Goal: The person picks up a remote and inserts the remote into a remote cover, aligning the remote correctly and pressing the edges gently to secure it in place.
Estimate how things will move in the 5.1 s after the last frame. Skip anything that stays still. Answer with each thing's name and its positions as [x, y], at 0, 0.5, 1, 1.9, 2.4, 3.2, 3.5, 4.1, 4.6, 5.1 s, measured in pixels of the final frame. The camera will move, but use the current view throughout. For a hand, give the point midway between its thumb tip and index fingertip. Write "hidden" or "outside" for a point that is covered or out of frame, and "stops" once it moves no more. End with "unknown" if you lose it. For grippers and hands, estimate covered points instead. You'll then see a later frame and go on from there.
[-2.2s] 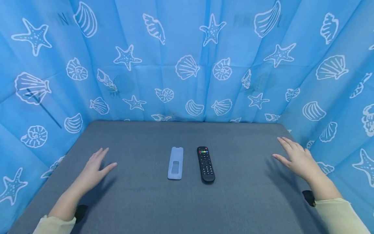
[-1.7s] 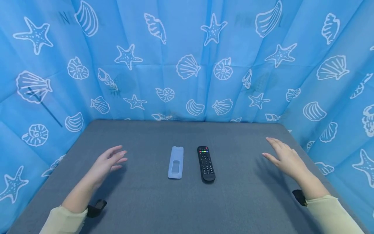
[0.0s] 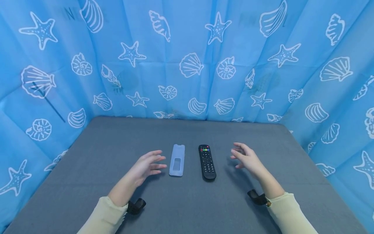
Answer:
black remote control: [207, 162] [207, 162] [207, 162] [207, 162] [207, 162] [207, 162] [206, 162] [205, 160] [203, 156] [202, 153]
left hand: [163, 154] [169, 157] [175, 158] [188, 160] [194, 163] [203, 166] [206, 168] [205, 165] [202, 162] [199, 160]
right hand: [236, 147] [232, 149] [227, 152] [221, 157] [218, 160] [217, 160] [215, 161] [214, 160] [212, 156] [211, 153]

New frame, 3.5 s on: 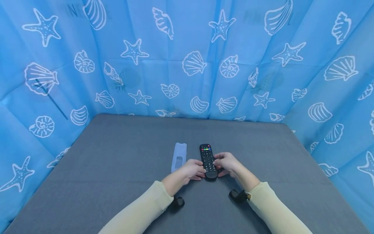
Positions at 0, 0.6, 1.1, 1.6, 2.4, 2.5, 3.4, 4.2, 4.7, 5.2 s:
black remote control: [208, 161] [207, 158] [205, 155] [204, 152] [203, 146] [203, 147] [203, 146] [207, 149] stops
left hand: [208, 167] [207, 164] [204, 161] [202, 159] [200, 155] [200, 155] [199, 155] [205, 158] stops
right hand: [218, 160] [216, 159] [215, 155] [214, 152] [213, 147] [213, 147] [213, 142] [211, 141] stops

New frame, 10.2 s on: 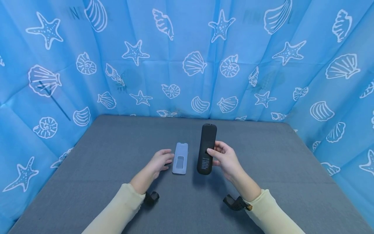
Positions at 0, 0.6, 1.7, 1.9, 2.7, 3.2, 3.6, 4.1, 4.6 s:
translucent silicone remote cover: [181, 158] [180, 158] [180, 158] [179, 157] [180, 151] [179, 148] [177, 148] [175, 146] [174, 142]
left hand: [175, 153] [179, 151] [180, 155] [181, 153] [183, 148] [180, 142] [177, 140] [174, 136] [173, 133]

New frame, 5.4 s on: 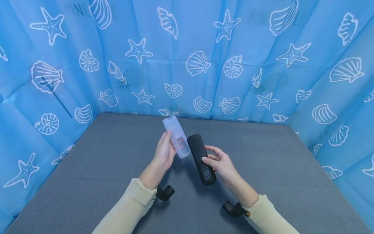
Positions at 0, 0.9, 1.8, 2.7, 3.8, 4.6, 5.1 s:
black remote control: [201, 159] [198, 162] [197, 164] [198, 164] [196, 166] [195, 163] [193, 162]
translucent silicone remote cover: [176, 137] [179, 135] [184, 135] [188, 134] [190, 135] [194, 133] [190, 133]
left hand: [174, 129] [178, 128] [181, 131] [193, 138] [196, 141] stops
right hand: [207, 153] [203, 156] [201, 157] [205, 149] [202, 141] [206, 138] [201, 138]

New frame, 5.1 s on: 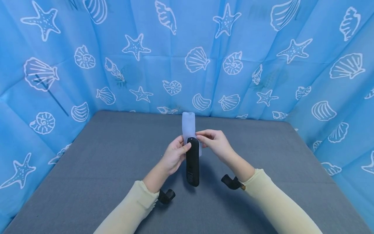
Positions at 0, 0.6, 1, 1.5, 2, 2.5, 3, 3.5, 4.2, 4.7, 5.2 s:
black remote control: [193, 161] [189, 161] [190, 152] [193, 146] [200, 145] [198, 135] [200, 135] [201, 135] [207, 133] [210, 132] [208, 134]
translucent silicone remote cover: [189, 132] [188, 132] [179, 125] [172, 126] [172, 135] [168, 135] [169, 137] [171, 139] [180, 143] [188, 153] [192, 162]
left hand: [195, 139] [192, 136] [185, 132] [184, 133] [187, 139] [183, 135] [185, 135] [187, 137] [196, 148] [196, 142] [200, 143]
right hand: [200, 136] [202, 140] [198, 145] [201, 146] [209, 141] [215, 132] [204, 135] [207, 134] [215, 131] [218, 129] [212, 129]

